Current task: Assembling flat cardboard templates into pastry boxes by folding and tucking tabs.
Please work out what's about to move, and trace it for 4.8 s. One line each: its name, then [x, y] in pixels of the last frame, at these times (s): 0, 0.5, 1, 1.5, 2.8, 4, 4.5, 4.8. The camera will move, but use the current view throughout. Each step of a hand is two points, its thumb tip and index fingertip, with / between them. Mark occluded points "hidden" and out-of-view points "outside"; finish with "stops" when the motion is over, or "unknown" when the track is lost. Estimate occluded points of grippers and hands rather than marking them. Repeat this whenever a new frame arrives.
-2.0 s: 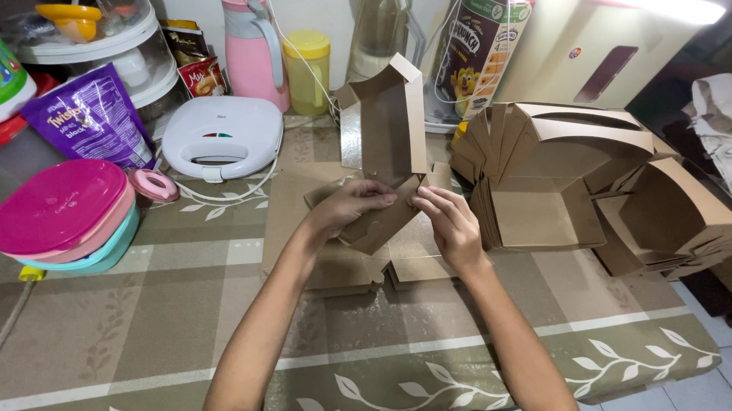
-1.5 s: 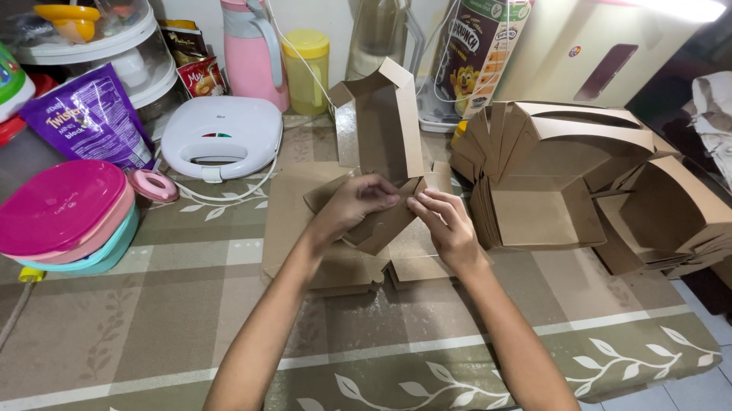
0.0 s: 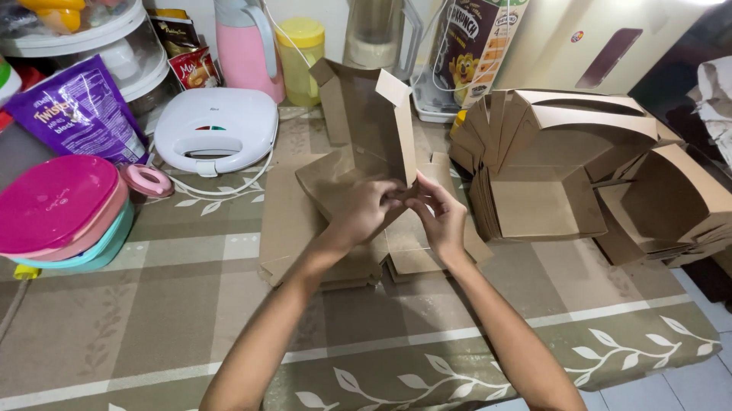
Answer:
brown cardboard pastry box: [361, 162] [345, 144] [345, 144] [339, 169] [343, 165] [377, 157] [373, 158] [377, 144]
left hand: [405, 202]/[408, 190] [392, 169]/[389, 156] [395, 181]/[389, 160] [396, 181]/[383, 170] [402, 184]/[391, 180] [404, 204]/[407, 191] [388, 154]/[382, 141] [362, 177]/[351, 176]
right hand: [406, 200]/[419, 174] [379, 220]/[382, 203] [408, 196]/[405, 197] [410, 194]/[418, 188] [408, 201]/[413, 194] [395, 226]/[432, 160] [354, 249]/[369, 191] [431, 197]/[452, 187]

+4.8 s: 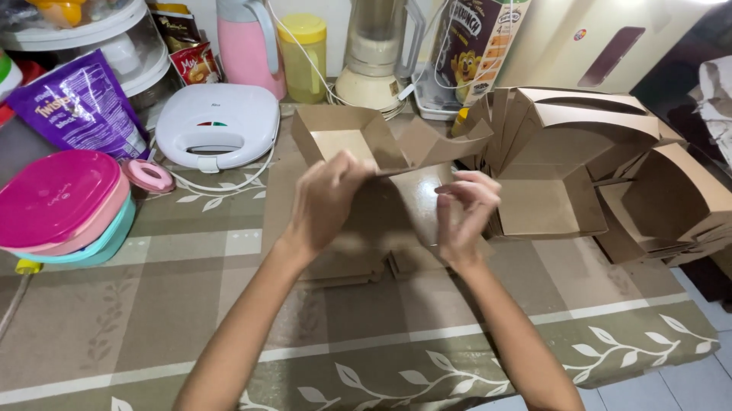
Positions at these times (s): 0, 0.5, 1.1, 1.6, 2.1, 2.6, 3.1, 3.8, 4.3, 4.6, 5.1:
brown cardboard pastry box: [383, 143] [322, 185] [323, 188] [324, 187] [325, 186] [330, 186] [334, 187] stops
left hand: [368, 175]/[356, 174] [364, 234]/[360, 239] [370, 239]/[366, 245] [365, 237]/[359, 249] [363, 237]/[359, 249] [368, 238]/[359, 252] [368, 238]/[358, 250] [367, 248]/[357, 256] [373, 250]/[367, 254] [367, 247]/[364, 249] [362, 254]/[370, 242]
right hand: [436, 196]/[458, 186] [398, 207]/[396, 206] [376, 224]/[376, 216] [382, 227]/[372, 224] [378, 228]/[369, 227] [376, 228]/[371, 229] [373, 232]/[370, 232] [375, 235]/[373, 240] [379, 240]/[373, 240] [375, 242]/[373, 242] [372, 238]/[379, 241]

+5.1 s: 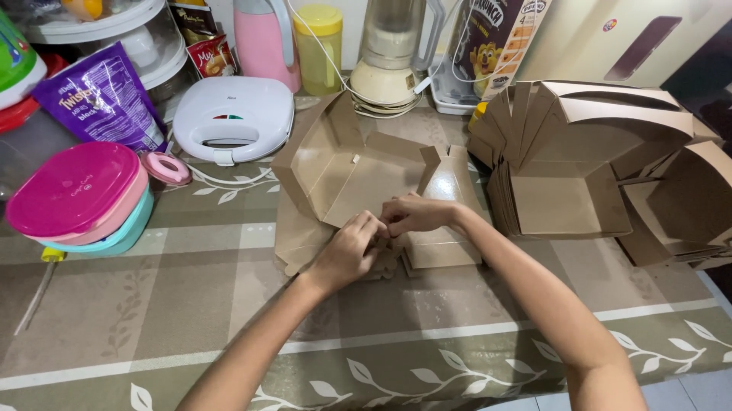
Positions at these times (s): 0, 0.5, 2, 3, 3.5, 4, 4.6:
brown cardboard pastry box: [351, 179] [352, 178] [369, 175] stops
left hand: [375, 249]/[383, 236] [379, 253]/[386, 236] [380, 234]/[376, 228] [376, 233]/[382, 235] [378, 236]/[384, 235] [377, 240]/[385, 238] [386, 261]/[375, 240]
right hand: [385, 233]/[392, 235] [389, 230]/[398, 231] [398, 231]/[395, 225] [390, 241]/[396, 245] [393, 245]/[401, 250] [386, 243]/[398, 251] [372, 230]/[372, 231]

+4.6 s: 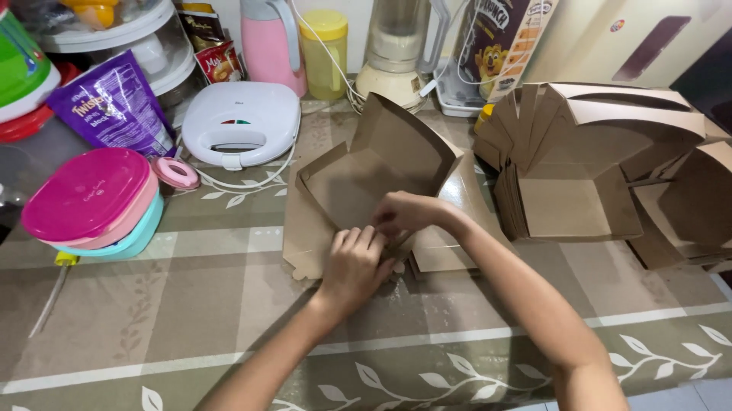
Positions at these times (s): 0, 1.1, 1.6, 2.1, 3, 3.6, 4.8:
brown cardboard pastry box: [373, 177] [390, 178] [393, 179] [391, 176] [386, 188] [396, 206] [384, 192]
left hand: [392, 263]/[381, 243] [370, 255]/[368, 247] [345, 241]/[350, 232] [347, 216]/[322, 243] [325, 182]/[335, 190] [336, 185]/[334, 192] [332, 179]/[338, 191]
right hand: [378, 232]/[378, 234] [377, 236]/[382, 240] [371, 223]/[372, 228] [406, 163]/[420, 151] [429, 162]/[425, 164] [444, 172]/[453, 153] [555, 225]/[555, 241]

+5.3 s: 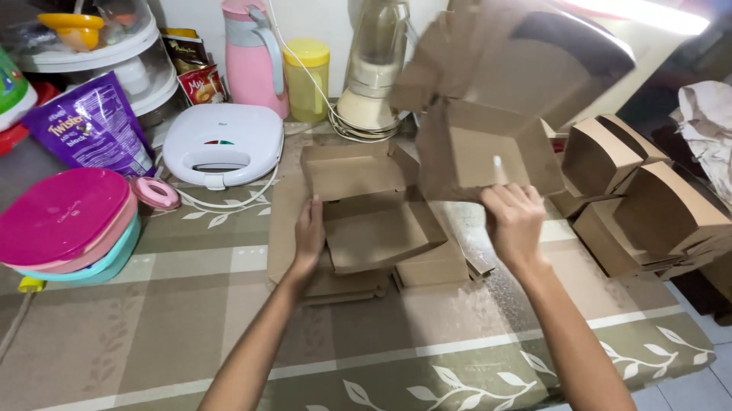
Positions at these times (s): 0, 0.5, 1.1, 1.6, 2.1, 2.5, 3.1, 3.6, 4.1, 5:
brown cardboard pastry box: [369, 209] [358, 243] hidden hidden hidden hidden hidden hidden hidden hidden
stack of nested cardboard boxes: [498, 108] [381, 122] [389, 176] [391, 176] [375, 178] [309, 167] [322, 169] [319, 169] [355, 168] [331, 161]
left hand: [318, 191]/[318, 195] [315, 193]/[315, 194] [312, 194]/[319, 195] [322, 200]/[316, 192] [317, 205]/[304, 201] [267, 204]/[279, 196] [277, 198]/[289, 196] [278, 201]/[283, 198] [308, 176]/[272, 169] [408, 238]/[392, 242]
right hand: [485, 191]/[483, 208] [371, 206]/[374, 215] [369, 272]/[379, 267] [460, 176]/[450, 183] [434, 189]/[426, 179] [405, 184]/[410, 152] [412, 178]/[413, 162] [404, 174]/[416, 148] [430, 184]/[407, 185] [411, 201]/[405, 178]

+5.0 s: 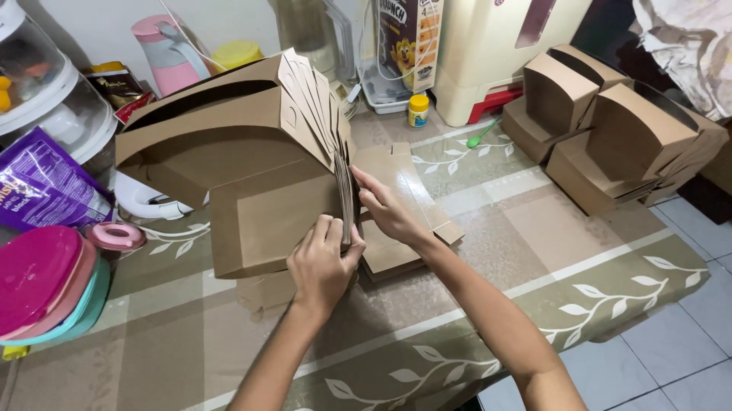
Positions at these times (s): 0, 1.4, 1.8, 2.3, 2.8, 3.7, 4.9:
stack of nested cardboard boxes: [263, 169] [282, 175] [280, 177] [288, 167] [291, 168] [330, 140] [331, 147]
left hand: [355, 230]/[340, 238] [370, 262]/[346, 228] [358, 267]/[343, 237] [355, 265]/[345, 237] [341, 262]/[345, 232] [357, 261]/[317, 213] [292, 209]/[295, 199]
right hand: [363, 188]/[354, 166] [372, 187]/[362, 186] [365, 161]/[353, 177] [367, 159]/[362, 164] [358, 195]/[369, 167] [386, 139]/[395, 141] [339, 211]/[348, 205]

